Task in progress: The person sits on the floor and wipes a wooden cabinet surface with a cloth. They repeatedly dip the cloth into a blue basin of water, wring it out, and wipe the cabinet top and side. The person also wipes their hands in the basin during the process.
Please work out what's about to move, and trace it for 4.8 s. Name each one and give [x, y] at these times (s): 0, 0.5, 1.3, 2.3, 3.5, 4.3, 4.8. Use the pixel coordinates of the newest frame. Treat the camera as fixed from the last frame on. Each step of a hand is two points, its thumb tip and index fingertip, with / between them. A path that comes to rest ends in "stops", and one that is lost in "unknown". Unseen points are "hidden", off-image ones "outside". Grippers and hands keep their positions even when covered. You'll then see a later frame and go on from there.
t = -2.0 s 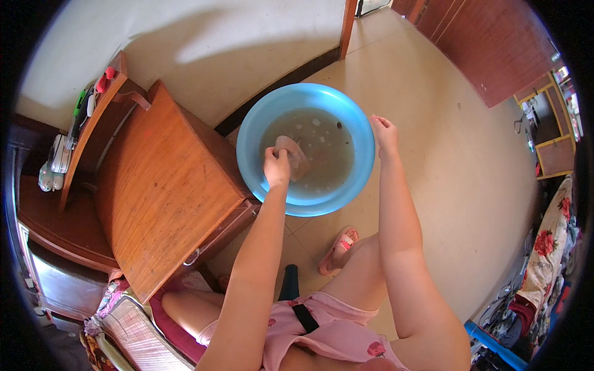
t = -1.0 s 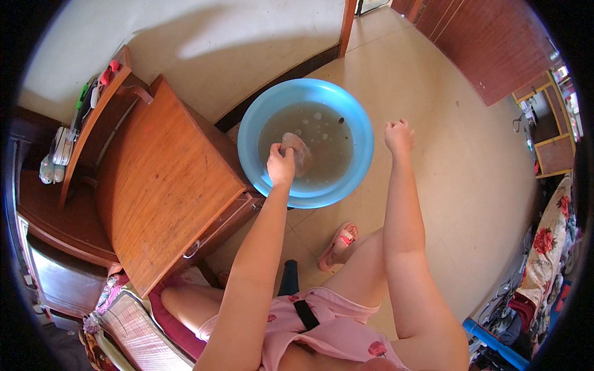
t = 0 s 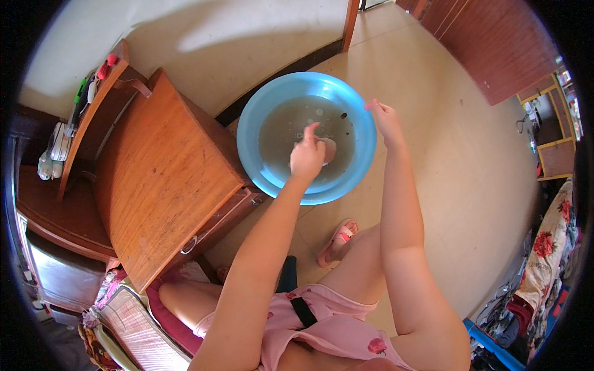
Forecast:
wet grey-pink cloth: [326, 150] [322, 155] [323, 156] [303, 126] [305, 126] [313, 137] [303, 101]
left hand: [318, 142]/[315, 125] [357, 148]/[359, 117] [354, 153]/[361, 120] [294, 131]/[286, 121] [281, 130]/[275, 129] [292, 136]/[293, 133] [300, 89]/[300, 87]
right hand: [373, 100]/[364, 109] [374, 103]/[370, 112] [413, 92]/[415, 87] [304, 118]/[306, 115] [324, 112]/[328, 104] [324, 126]/[322, 124] [293, 118]/[301, 77]

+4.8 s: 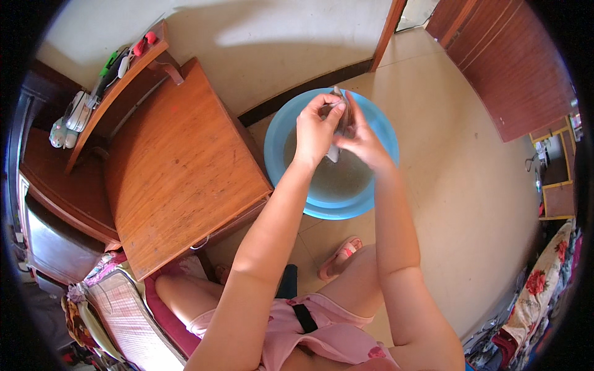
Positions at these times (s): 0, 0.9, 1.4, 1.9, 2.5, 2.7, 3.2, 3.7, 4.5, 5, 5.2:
wet grey-pink cloth: [340, 119] [320, 157] [334, 148] [338, 147] [336, 150] [336, 150] [338, 146] [333, 152] [340, 155] stops
left hand: [340, 107]/[339, 105] [309, 154]/[303, 156] [318, 132]/[334, 133] [342, 141]/[346, 139] [351, 165]/[348, 166] [350, 166]/[344, 165] [337, 161]/[331, 160] [342, 162]/[333, 165] [336, 163]/[330, 165] stops
right hand: [328, 133]/[340, 94] [338, 158]/[336, 143] [340, 161]/[335, 144] [335, 125]/[332, 126] [329, 131]/[325, 129] [330, 129]/[325, 128] [342, 127]/[336, 131] [329, 126]/[321, 125] [345, 123]/[339, 131] stops

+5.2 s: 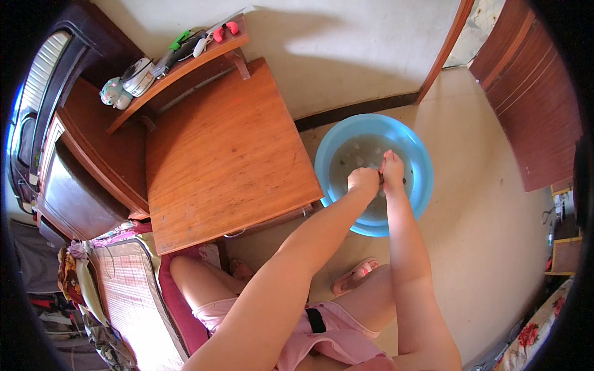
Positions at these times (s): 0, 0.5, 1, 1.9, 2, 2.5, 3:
wet grey-pink cloth: [381, 177] [391, 148] [388, 140] [235, 151] [234, 147] [235, 138] [236, 147]
left hand: [373, 181]/[370, 182] [384, 154]/[374, 144] [363, 129]/[358, 124] [222, 170]/[212, 156] [231, 179]/[218, 158] [234, 184]/[210, 158] [232, 187]/[209, 157]
right hand: [390, 148]/[383, 154] [397, 141]/[388, 140] [400, 143]/[399, 136] [254, 161]/[257, 139] [245, 169]/[245, 142] [218, 156]/[227, 142] [233, 159]/[232, 144]

